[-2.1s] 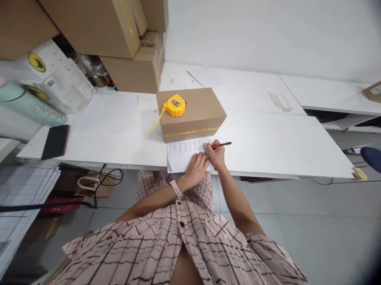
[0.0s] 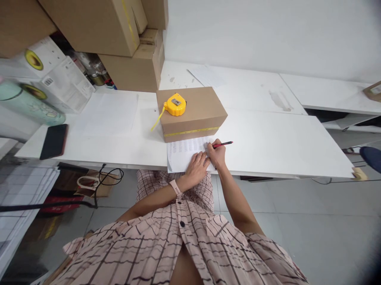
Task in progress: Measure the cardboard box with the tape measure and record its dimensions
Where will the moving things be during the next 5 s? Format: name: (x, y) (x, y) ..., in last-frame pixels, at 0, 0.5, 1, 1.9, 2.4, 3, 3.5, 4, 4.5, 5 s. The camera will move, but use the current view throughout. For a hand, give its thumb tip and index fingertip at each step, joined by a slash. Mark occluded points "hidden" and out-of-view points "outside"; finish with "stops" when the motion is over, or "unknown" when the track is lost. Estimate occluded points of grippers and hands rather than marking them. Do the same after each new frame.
yellow tape measure: (176, 105) (176, 105) (179, 106) (131, 97) (136, 100) (140, 103) (141, 103) (141, 99) (191, 166) (201, 142)
red and black pen: (220, 145) (205, 155) (194, 152) stops
left hand: (206, 169)/(208, 158) (196, 146)/(197, 144) (188, 112)/(179, 94) (130, 90)/(137, 93) unknown
right hand: (209, 144)/(212, 148) (207, 149)/(202, 145) (230, 142)/(228, 138) (233, 88)/(238, 92) (211, 96)/(212, 100) (209, 97)/(209, 103) (211, 96)/(214, 107) (212, 94)/(217, 102) (195, 84)/(195, 91) (183, 85)/(189, 93)

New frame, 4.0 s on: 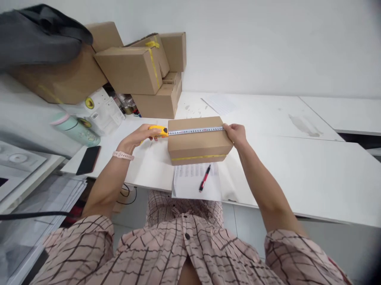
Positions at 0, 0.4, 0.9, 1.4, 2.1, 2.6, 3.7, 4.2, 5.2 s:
yellow tape measure: (158, 131) (199, 207) (210, 177) (209, 174) (161, 144) (200, 169) (202, 176) (159, 155) (183, 208)
small cardboard box with yellow tape: (198, 140) (198, 140) (198, 140) (198, 140) (200, 138) (197, 130) (195, 129) (196, 134) (205, 137)
left hand: (161, 133)/(162, 135) (205, 204)/(206, 183) (214, 168)/(214, 166) (213, 168)/(213, 167) (163, 142)/(163, 136) (204, 170)/(202, 159) (209, 179)/(203, 167) (163, 160)/(158, 145) (186, 222)/(193, 194)
right hand: (224, 124)/(228, 131) (206, 119)/(206, 124) (196, 117)/(201, 123) (203, 105)/(201, 114) (224, 121)/(223, 121) (215, 103)/(211, 112) (207, 104)/(211, 113) (213, 107)/(214, 114) (247, 159)/(236, 154)

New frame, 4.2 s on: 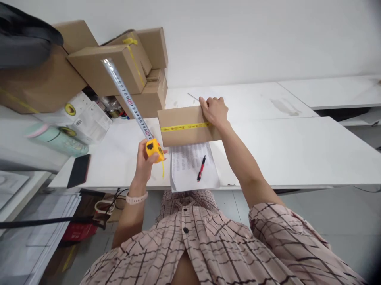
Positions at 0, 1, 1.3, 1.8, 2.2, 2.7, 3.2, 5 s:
yellow tape measure: (154, 150) (187, 197) (186, 179) (179, 116) (199, 116) stops
small cardboard box with yellow tape: (188, 127) (197, 127) (197, 127) (197, 127) (212, 122) stops
red and black pen: (201, 168) (201, 168) (201, 168) (201, 168) (217, 153) (223, 157) (220, 164) (236, 171)
printed paper sheets: (193, 167) (193, 167) (193, 167) (193, 167) (204, 165) (209, 166) stops
left hand: (160, 154)/(152, 141) (191, 211)/(194, 184) (190, 190)/(181, 160) (184, 124)/(179, 107) (202, 120)/(201, 111) (203, 157)/(201, 147) (202, 194)/(199, 182) (191, 185)/(192, 181)
right hand: (201, 97)/(202, 104) (239, 139)/(229, 138) (206, 160)/(201, 157) (195, 171)/(194, 163) (216, 167)/(213, 159) (228, 163)/(229, 163) (236, 169)/(229, 170) (239, 177)/(236, 175)

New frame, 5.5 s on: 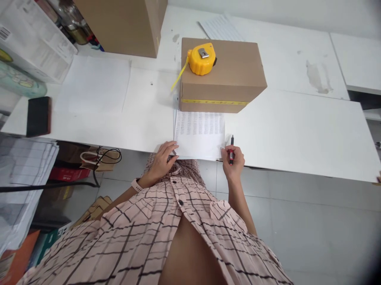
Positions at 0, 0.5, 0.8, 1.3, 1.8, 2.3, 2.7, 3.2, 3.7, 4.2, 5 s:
red and black pen: (232, 150) (232, 149) (232, 149) (232, 149) (242, 151) (199, 138) stops
left hand: (177, 155)/(179, 147) (179, 158)/(179, 154) (179, 159)/(178, 157) (185, 159)/(188, 150) (184, 160)/(187, 153) (189, 161)/(187, 153) (189, 161)/(189, 150) stops
right hand: (224, 150)/(225, 151) (225, 150)/(226, 150) (225, 150)/(226, 150) (225, 150)/(227, 150) (238, 148)/(235, 148) (186, 129)/(188, 134) (186, 133)/(189, 137) stops

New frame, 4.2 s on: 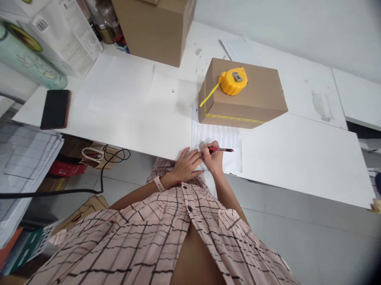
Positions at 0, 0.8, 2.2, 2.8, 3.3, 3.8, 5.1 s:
yellow tape measure: (234, 81) (234, 81) (234, 81) (234, 81) (234, 81) (236, 76) (193, 70)
red and black pen: (218, 149) (218, 148) (219, 148) (222, 149) (240, 162) (235, 157) (235, 157)
left hand: (204, 172)/(203, 159) (205, 172)/(203, 160) (204, 172)/(203, 160) (204, 172)/(203, 160) (208, 166)/(206, 154) (239, 91)/(242, 63) (205, 55)/(199, 61)
right hand: (204, 145)/(207, 149) (205, 145)/(208, 149) (205, 145)/(208, 149) (208, 145)/(210, 149) (239, 155)/(236, 147) (241, 155)/(239, 147) unknown

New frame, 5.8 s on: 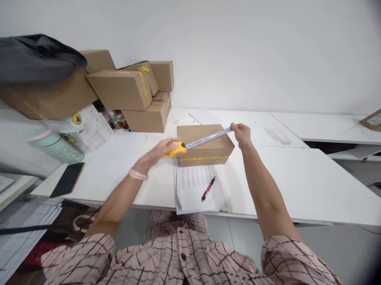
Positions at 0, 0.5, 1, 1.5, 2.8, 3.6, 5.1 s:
yellow tape measure: (177, 149) (214, 165) (215, 168) (178, 158) (198, 179) (198, 181) (191, 201)
small cardboard box with yellow tape: (204, 145) (204, 145) (204, 145) (205, 144) (191, 134) (189, 133) (190, 145)
left hand: (183, 148)/(183, 145) (218, 158)/(218, 163) (219, 161)/(217, 166) (181, 156)/(179, 151) (202, 177)/(199, 173) (203, 182)/(199, 172) (195, 214)/(186, 183)
right hand: (229, 123)/(231, 129) (202, 120)/(204, 125) (204, 117)/(204, 124) (236, 130)/(226, 133) (202, 111)/(204, 119) (198, 113)/(204, 119) (192, 177)/(193, 187)

